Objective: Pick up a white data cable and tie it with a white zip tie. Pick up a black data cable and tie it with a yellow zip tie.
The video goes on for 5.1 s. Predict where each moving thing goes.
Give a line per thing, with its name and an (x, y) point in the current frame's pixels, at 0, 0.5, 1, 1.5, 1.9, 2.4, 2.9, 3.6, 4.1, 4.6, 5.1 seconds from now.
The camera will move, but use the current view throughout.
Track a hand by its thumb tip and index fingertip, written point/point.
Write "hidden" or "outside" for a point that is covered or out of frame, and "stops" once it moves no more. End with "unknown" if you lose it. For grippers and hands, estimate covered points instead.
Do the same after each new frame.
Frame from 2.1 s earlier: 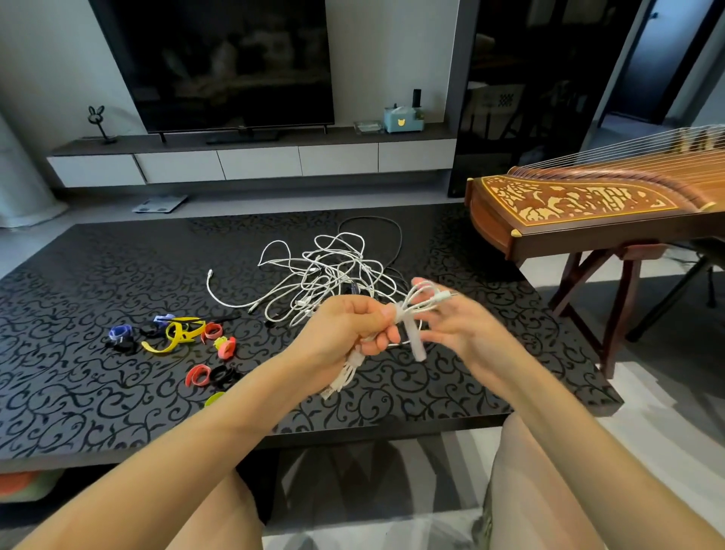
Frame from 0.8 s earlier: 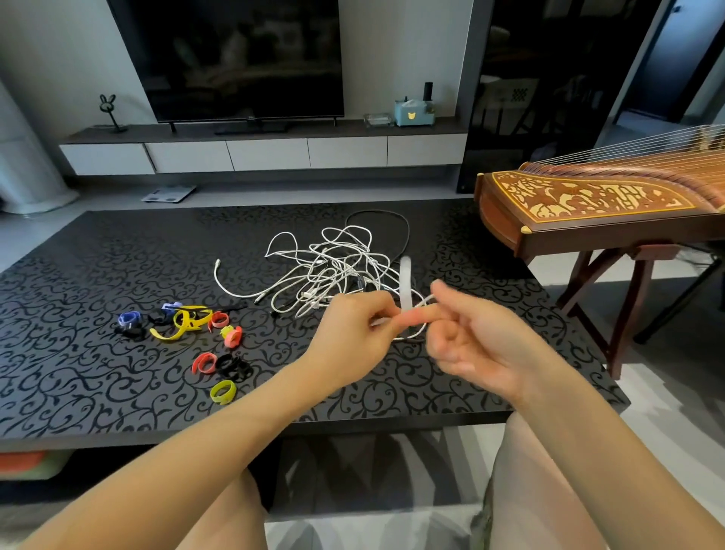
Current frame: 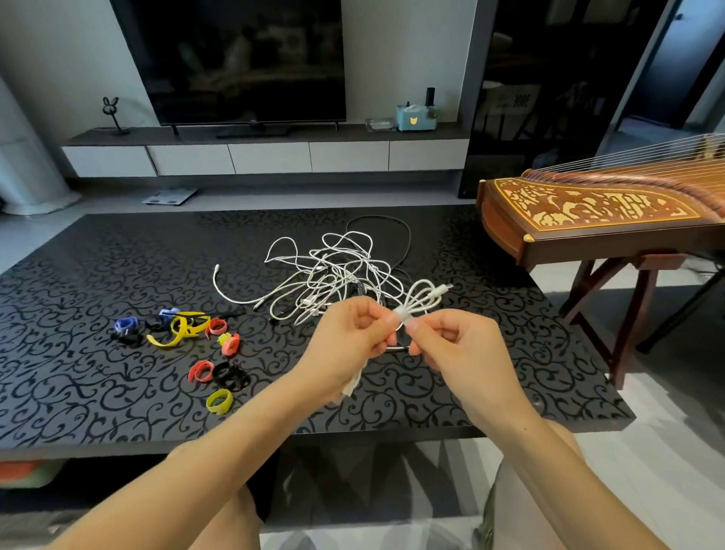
bundled white data cable with white ties: (392, 325) (390, 318) (379, 334) (396, 310) (416, 348) (461, 345) (472, 333) stops
black data cable: (406, 244) (406, 244) (406, 244) (406, 244) (406, 244) (406, 244) (389, 242) (402, 136) (348, 115) (367, 41) (317, 147)
left hand: (396, 316)/(396, 328) (382, 314)/(382, 320) (402, 309)/(391, 324) (404, 296)/(398, 315) (395, 340)/(408, 333) (326, 355)/(333, 350) (357, 336)/(349, 320) (311, 230)/(306, 241) (312, 109)/(321, 136) (144, 127)/(164, 147) (241, 184)/(266, 191)
right hand: (405, 316)/(401, 335) (401, 315)/(391, 320) (412, 332)/(410, 288) (410, 304)/(395, 307) (424, 329)/(434, 359) (459, 332)/(469, 341) (406, 321)/(429, 321) (371, 33)/(356, 46) (334, 151)/(311, 116) (387, 36)/(374, 42) (327, 222)/(305, 207)

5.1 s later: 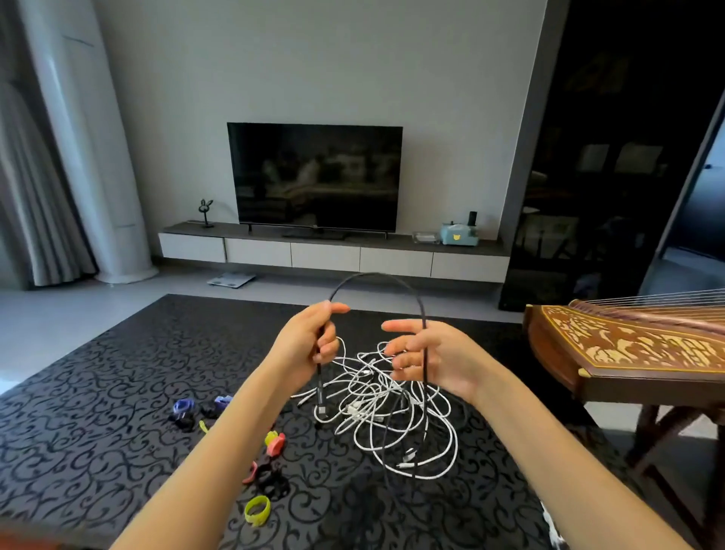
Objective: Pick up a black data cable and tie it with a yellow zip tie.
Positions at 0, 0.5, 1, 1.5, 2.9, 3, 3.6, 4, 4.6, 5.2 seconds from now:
black data cable: (417, 306) (383, 377) (375, 386) (291, 341) (363, 345) (359, 336) (335, 328) (368, 351) (386, 350) (363, 329)
left hand: (328, 304)/(347, 312) (367, 326)/(395, 345) (337, 319)/(367, 335) (335, 313)/(310, 328) (368, 309)/(380, 324) (357, 296)/(369, 310) (372, 285)/(348, 314) (388, 367)/(386, 341) (380, 376)/(403, 345) (371, 297)/(373, 296)
right hand: (399, 348)/(380, 331) (393, 339)/(394, 346) (377, 409)/(373, 387) (405, 420)/(396, 421) (393, 347)/(364, 363) (380, 380)/(343, 413) (386, 335)/(379, 335) (378, 277)/(383, 292) (382, 275)/(385, 295) (394, 336)/(365, 360)

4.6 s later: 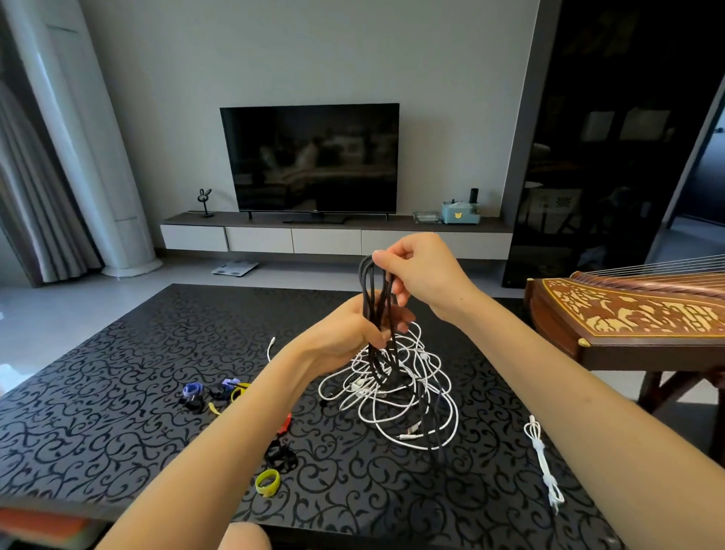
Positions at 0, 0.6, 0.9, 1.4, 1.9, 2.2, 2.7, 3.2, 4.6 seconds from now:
black data cable: (377, 320) (354, 302) (310, 278) (257, 236) (367, 303) (350, 287) (330, 276) (331, 313) (326, 335)
left hand: (377, 349)/(398, 318) (366, 273)/(368, 272) (300, 239)/(314, 256) (278, 210)/(270, 227) (390, 277)/(396, 289) (368, 257)/(358, 277) (351, 254)/(346, 271) (356, 284)/(364, 298) (331, 309)/(341, 324)
right hand: (375, 250)/(379, 270) (390, 310)/(363, 336) (391, 396)/(402, 418) (413, 300)/(425, 328) (404, 238)/(403, 285) (444, 273)/(405, 292) (418, 295)/(402, 330) (426, 301)/(420, 309) (510, 307)/(508, 326)

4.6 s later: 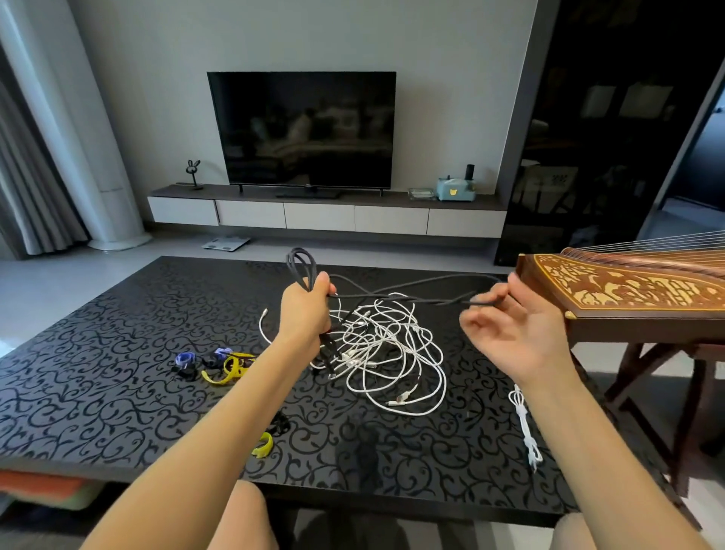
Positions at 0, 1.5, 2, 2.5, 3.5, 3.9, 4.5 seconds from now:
black data cable: (317, 301) (311, 322) (381, 331) (370, 326) (297, 292) (231, 306) (264, 302)
left hand: (323, 277)/(332, 292) (326, 297)/(326, 311) (401, 316)/(405, 337) (369, 339)/(361, 349) (332, 254)/(337, 272) (225, 303)/(219, 307) (279, 306)/(272, 317)
right hand: (500, 273)/(498, 292) (402, 383)/(407, 406) (414, 300)/(399, 299) (438, 273)/(431, 292) (431, 358)/(435, 362) (539, 235)/(533, 242) (456, 254)/(449, 255)

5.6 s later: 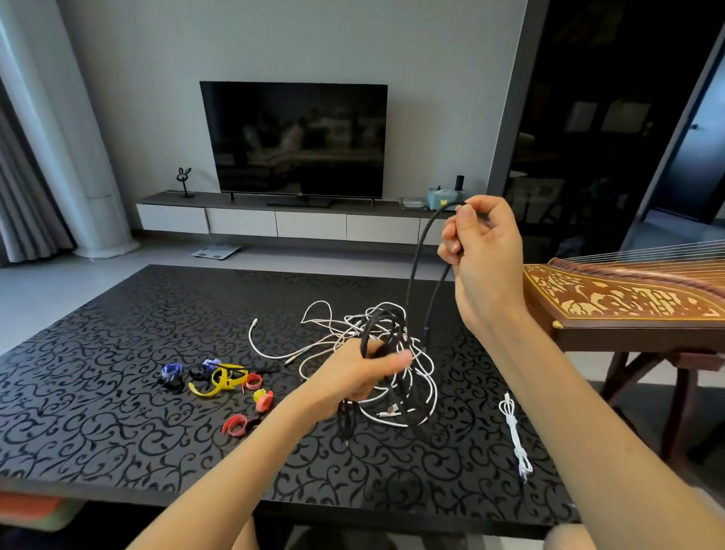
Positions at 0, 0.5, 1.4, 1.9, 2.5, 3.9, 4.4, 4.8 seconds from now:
black data cable: (376, 357) (373, 344) (246, 318) (206, 303) (320, 240) (348, 279) (340, 276) (347, 283)
left hand: (413, 359)/(383, 368) (400, 339)/(380, 351) (256, 315)/(246, 338) (227, 283)/(225, 308) (346, 204)/(360, 224) (366, 228)/(377, 276) (393, 262)/(363, 295) (370, 233)/(340, 285)
right hand: (462, 209)/(457, 208) (447, 240)/(443, 240) (547, 274)/(545, 260) (500, 261)/(489, 253) (356, 274)/(345, 279) (390, 238)/(405, 245) (376, 269)/(370, 269) (399, 233)/(410, 253)

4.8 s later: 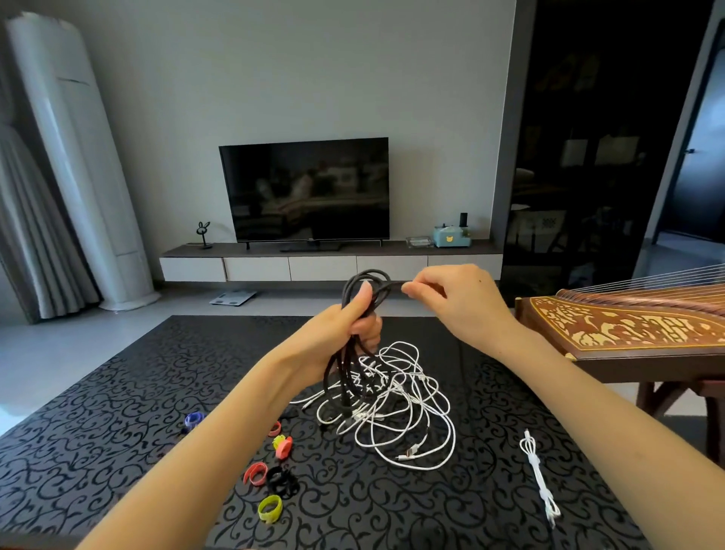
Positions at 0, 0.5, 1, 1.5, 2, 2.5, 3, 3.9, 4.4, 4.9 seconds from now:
black data cable: (357, 329) (376, 338) (370, 332) (270, 278) (358, 369) (361, 358) (373, 354) (339, 335) (377, 386) (388, 428)
left hand: (375, 284)/(351, 331) (397, 302)/(392, 335) (380, 291)/(380, 328) (272, 238)/(274, 268) (362, 314)/(383, 361) (382, 326)/(377, 353) (389, 317)/(407, 341) (386, 305)/(358, 324) (405, 383)/(400, 379) (415, 421)/(417, 425)
right hand: (401, 282)/(413, 298) (392, 284)/(391, 300) (392, 292)/(390, 286) (390, 412)/(384, 426) (378, 307)/(374, 323) (390, 289)/(391, 308) (383, 294)/(386, 320) (406, 393)/(396, 396) (400, 355)/(408, 339) (402, 392)/(409, 388)

